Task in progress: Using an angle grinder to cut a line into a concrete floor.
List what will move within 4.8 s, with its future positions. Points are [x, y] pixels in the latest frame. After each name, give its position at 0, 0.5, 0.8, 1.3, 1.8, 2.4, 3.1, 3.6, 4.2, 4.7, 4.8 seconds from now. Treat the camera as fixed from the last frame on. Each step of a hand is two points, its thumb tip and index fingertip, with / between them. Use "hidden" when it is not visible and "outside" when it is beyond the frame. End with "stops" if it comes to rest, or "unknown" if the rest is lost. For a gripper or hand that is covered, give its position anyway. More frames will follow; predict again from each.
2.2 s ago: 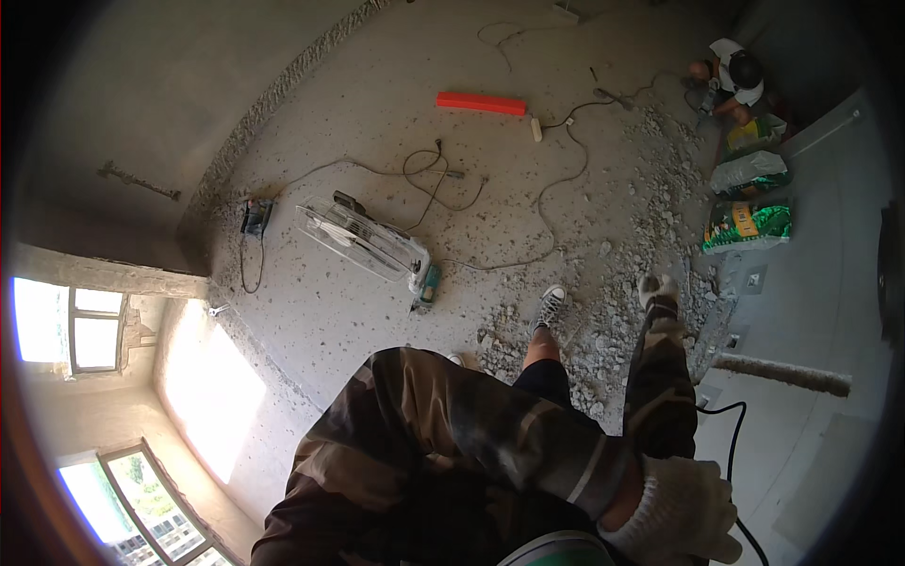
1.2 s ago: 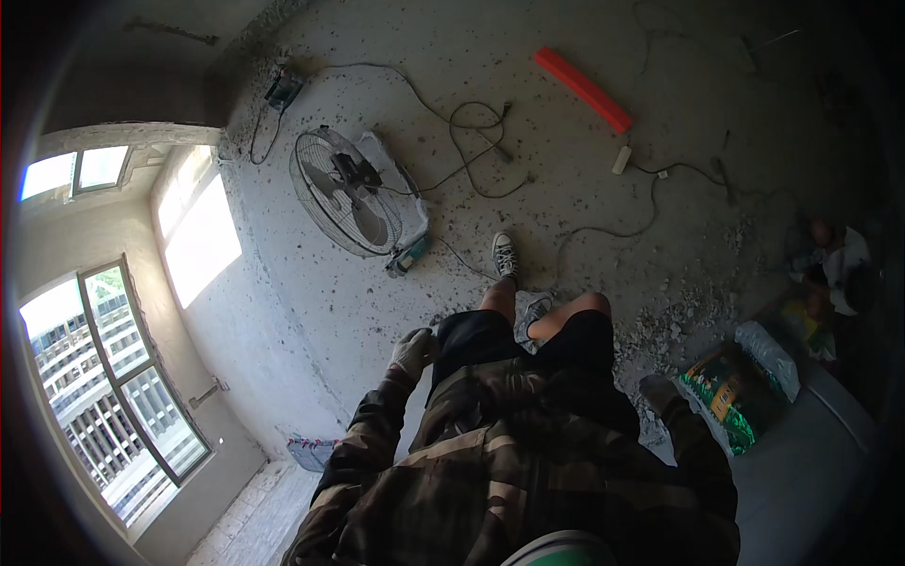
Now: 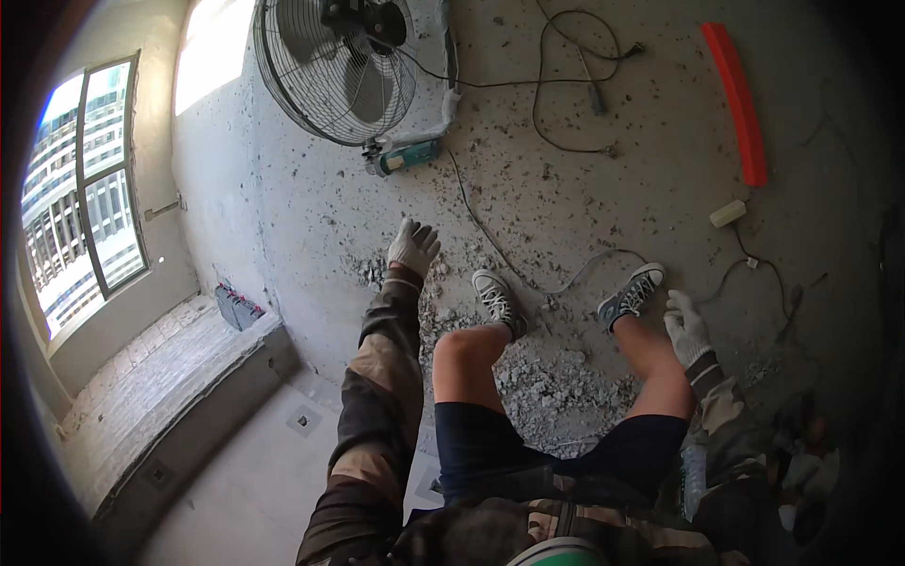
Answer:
teal angle grinder: [403, 157] [400, 157] [405, 153] [382, 216] [317, 315] [430, 339] [448, 338] [468, 325] stops
white power plug: [752, 262] [752, 262] [752, 262] [752, 262] [752, 262] [724, 254] [753, 255] [732, 254] [733, 262] [728, 252] [721, 246]
cream power strip: [727, 214] [727, 214] [727, 214] [727, 214] [727, 214] [727, 214] [727, 214] [727, 214] [727, 214] [734, 244] [727, 240]
left hand: [411, 222]/[426, 224] [409, 142]/[426, 147] [423, 141]/[440, 138] [357, 211]/[364, 194] [303, 318]/[305, 284] [413, 348]/[416, 317] [429, 347]/[434, 315] [449, 339]/[450, 301] stops
right hand: [676, 317]/[677, 295] [729, 296]/[742, 275] [737, 385]/[753, 379] [716, 286]/[718, 286] [720, 248]/[716, 255] [712, 244]/[710, 245] [733, 264]/[745, 258] [724, 258]/[730, 250] [734, 261]/[728, 263] [725, 248]/[725, 252] [718, 240]/[721, 242]

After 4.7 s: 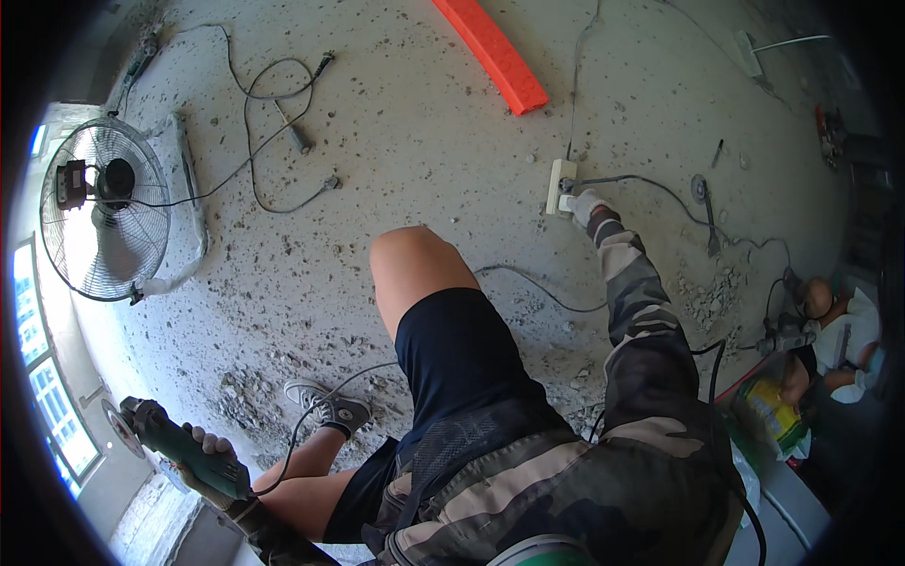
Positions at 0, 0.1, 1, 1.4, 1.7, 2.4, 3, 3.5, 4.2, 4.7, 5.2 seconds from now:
teal angle grinder: [180, 444] [178, 450] [181, 427] [271, 552] outside outside outside outside [209, 557] [219, 538] [264, 530]
white power plug: [567, 202] [553, 202] [496, 311] [496, 311] [496, 311] [496, 311] [496, 311] [496, 311] [496, 311] hidden hidden
cream power strip: [561, 187] [551, 188] [505, 279] [505, 279] [505, 279] [505, 279] [505, 279] [505, 279] [505, 279] hidden hidden
left hand: [182, 467]/[184, 427] [181, 470]/[183, 430] [183, 445]/[187, 409] outside/[276, 559] outside outside outside outside outside/[216, 558] [219, 550]/[224, 539] [260, 541]/[266, 532]
right hand: [565, 201]/[571, 206] [551, 199]/[560, 198] [467, 181]/[464, 173] [242, 534]/[278, 527] outside outside outside/[197, 565] outside [195, 546]/[203, 544] [204, 527]/[215, 525] [253, 519]/[265, 517]

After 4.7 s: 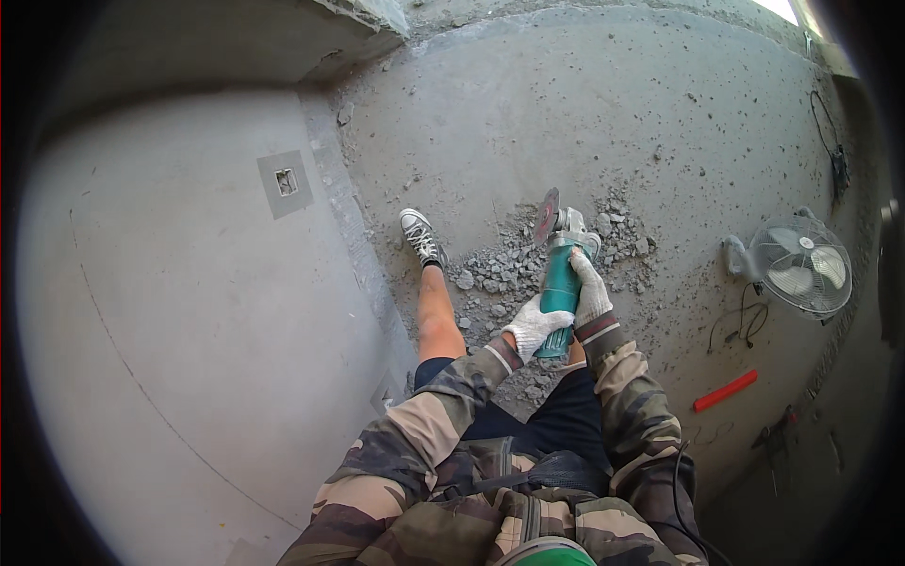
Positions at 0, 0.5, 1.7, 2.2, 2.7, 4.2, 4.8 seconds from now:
teal angle grinder: [560, 283] [502, 274] [510, 236] [511, 238] [510, 232] [507, 216] [506, 214]
left hand: [571, 316]/[570, 303] [509, 294]/[514, 290] [515, 245]/[522, 247] [515, 246]/[522, 248] [514, 240]/[522, 242] [511, 224]/[518, 226] [510, 223]/[518, 224]
right hand: [575, 254]/[560, 253] [504, 245]/[501, 254] [501, 225]/[505, 230] [500, 225]/[506, 230] [499, 220]/[504, 226] [497, 203]/[501, 209] [496, 201]/[501, 208]

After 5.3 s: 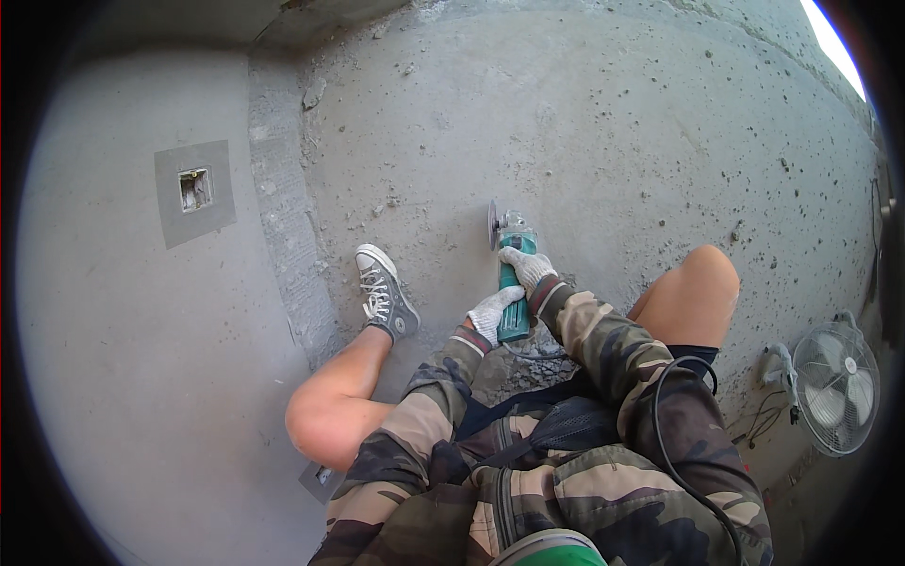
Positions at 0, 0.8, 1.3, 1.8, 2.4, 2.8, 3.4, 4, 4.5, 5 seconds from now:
teal angle grinder: [515, 273] [513, 255] [512, 245] [513, 235] [509, 226] [509, 208] [508, 199] [507, 186] [508, 171] [510, 162]
left hand: [519, 289]/[529, 290] [515, 269]/[525, 271] [515, 259]/[525, 259] [515, 248]/[524, 248] [513, 239]/[521, 240] [511, 219]/[521, 224] [509, 212]/[520, 216] [507, 197]/[519, 201] [510, 183]/[520, 186] [513, 171]/[524, 175]
right hand: [503, 251]/[507, 262] [500, 233]/[503, 241] [500, 224]/[503, 233] [499, 211]/[503, 220] [496, 204]/[501, 214] [496, 185]/[502, 196] [495, 174]/[501, 189] [493, 162]/[498, 173] [494, 149]/[501, 160] [496, 139]/[503, 152]

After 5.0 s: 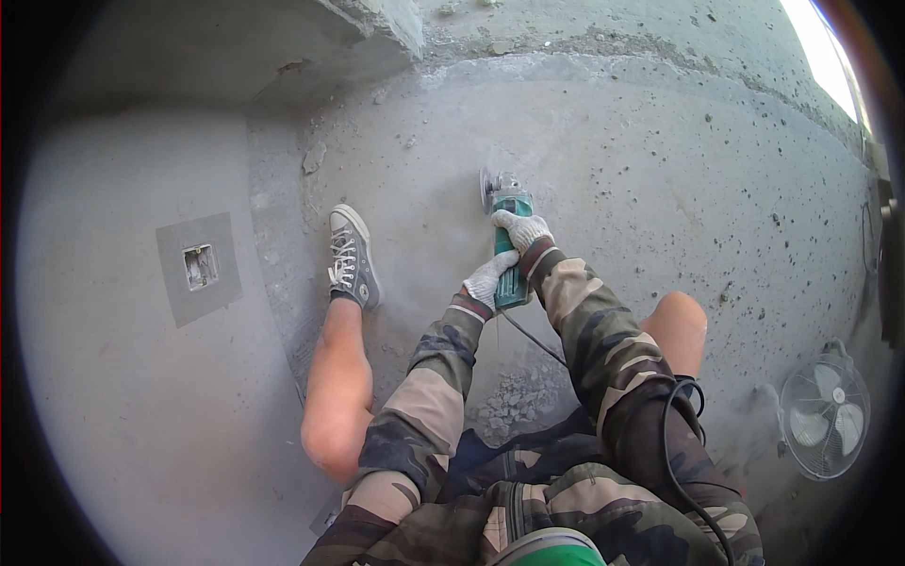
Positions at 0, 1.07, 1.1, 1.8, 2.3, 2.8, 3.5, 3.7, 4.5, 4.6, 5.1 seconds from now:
teal angle grinder: [511, 241] [509, 226] [510, 225] [512, 223] [595, 213] [662, 225] [640, 231] [600, 197] [523, 171] [512, 180] [525, 219]
left hand: [513, 252]/[524, 254] [515, 238]/[526, 241] [516, 236]/[526, 239] [519, 236]/[529, 240] outside/[674, 485] unknown
right hand: [497, 217]/[503, 227] [497, 205]/[504, 213] [497, 203]/[504, 211] [501, 198]/[504, 205] [595, 187]/[591, 194] [666, 193]/[654, 195] [630, 196]/[617, 199] [587, 166]/[582, 175] [511, 144]/[515, 158] [504, 155]/[507, 167] [508, 193]/[511, 205]

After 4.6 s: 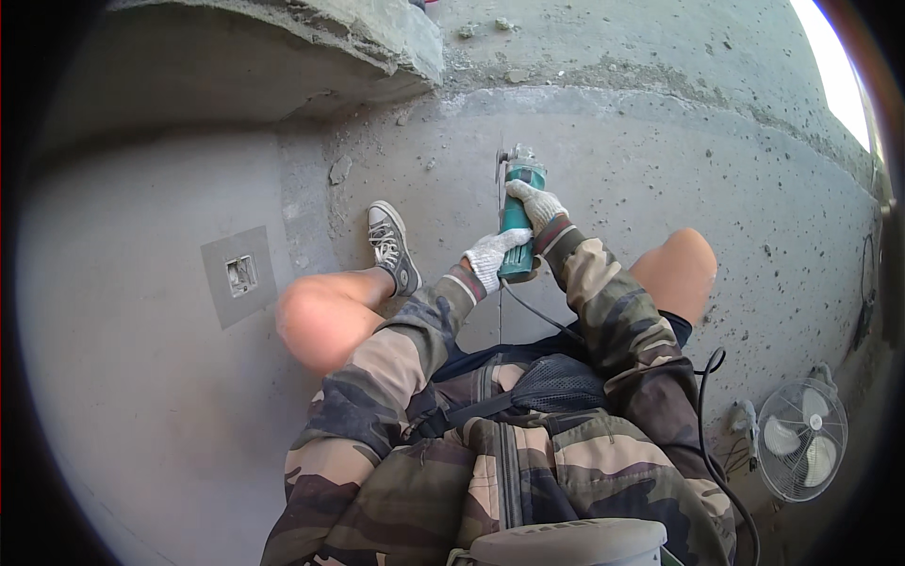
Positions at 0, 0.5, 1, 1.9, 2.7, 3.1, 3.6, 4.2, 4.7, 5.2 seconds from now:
teal angle grinder: [520, 212] [530, 244] [533, 247] [538, 234] [545, 226] [548, 219] [551, 214] [555, 205] [557, 197] [555, 189]
left hand: [529, 234]/[536, 238] [537, 259]/[542, 263] [539, 260]/[545, 266] [545, 249]/[551, 256] [551, 239]/[557, 245] [556, 230]/[563, 235] [558, 226]/[565, 230] [563, 218]/[569, 223] [564, 206]/[571, 214] [562, 202]/[569, 206]
right hand: [515, 188]/[518, 196] [517, 220]/[520, 228] [521, 224]/[524, 232] [525, 210]/[530, 223] [531, 200]/[535, 211] [535, 193]/[538, 205] [539, 188]/[542, 201] [544, 179]/[545, 191] [546, 172]/[547, 184] [544, 165]/[545, 177]

